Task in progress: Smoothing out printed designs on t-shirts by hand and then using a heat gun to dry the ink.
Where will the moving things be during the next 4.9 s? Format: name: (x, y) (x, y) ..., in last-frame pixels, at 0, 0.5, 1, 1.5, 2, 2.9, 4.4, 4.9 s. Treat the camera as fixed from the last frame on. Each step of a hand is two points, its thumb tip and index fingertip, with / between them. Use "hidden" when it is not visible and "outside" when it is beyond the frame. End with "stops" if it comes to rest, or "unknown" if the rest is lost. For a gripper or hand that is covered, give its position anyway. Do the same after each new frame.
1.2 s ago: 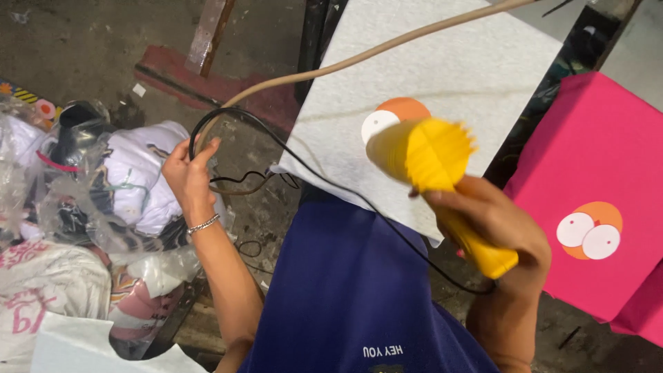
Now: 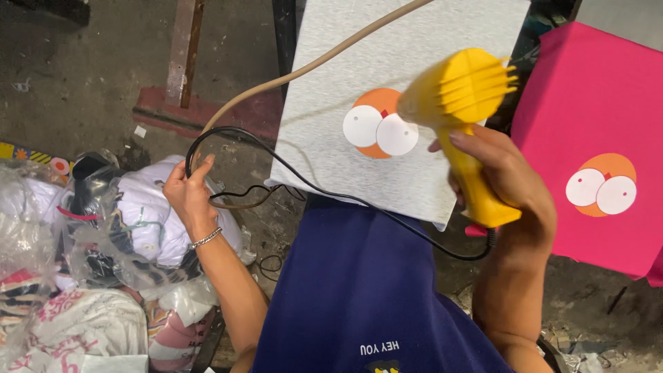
yellow heat gun: (463, 122) (478, 160) (481, 195) (436, 152) (442, 162) (440, 117) (457, 157) (458, 184)
black and beige power cord: (201, 139) (187, 132) (186, 101) (182, 86) (193, 88) (189, 86) (189, 90) (187, 85)
left hand: (211, 156)/(202, 158) (197, 156)/(190, 157) (191, 125)/(182, 124) (186, 110)/(163, 100) (194, 111)/(163, 99) (190, 112)/(173, 101) (192, 113)/(164, 101) (189, 112)/(166, 102)
right hand: (452, 139)/(434, 154) (466, 170)/(449, 180) (473, 206)/(451, 208) (426, 162)/(404, 168) (436, 174)/(414, 179) (424, 136)/(406, 141) (449, 175)/(424, 173) (446, 206)/(427, 197)

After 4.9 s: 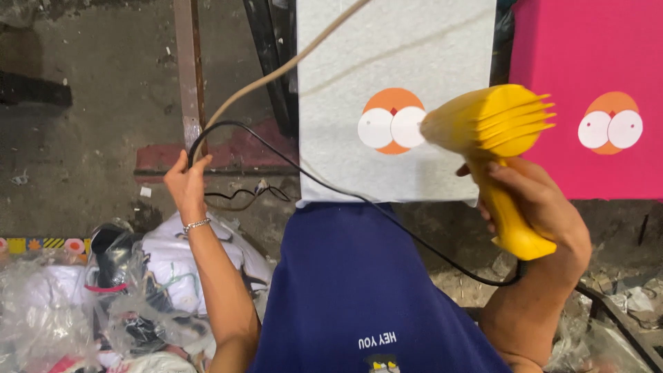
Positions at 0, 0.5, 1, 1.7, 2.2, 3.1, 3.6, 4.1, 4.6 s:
yellow heat gun: (491, 153) (442, 185) (492, 196) (487, 177) (460, 197) (485, 184) (488, 207) (489, 172) (560, 185)
right hand: (487, 175)/(464, 174) (439, 198)/(419, 205) (490, 207)/(467, 213) (477, 186)/(457, 195) (454, 207)/(435, 210) (472, 197)/(459, 202) (484, 217)/(471, 220) (480, 190)/(456, 187) (539, 207)/(524, 202)

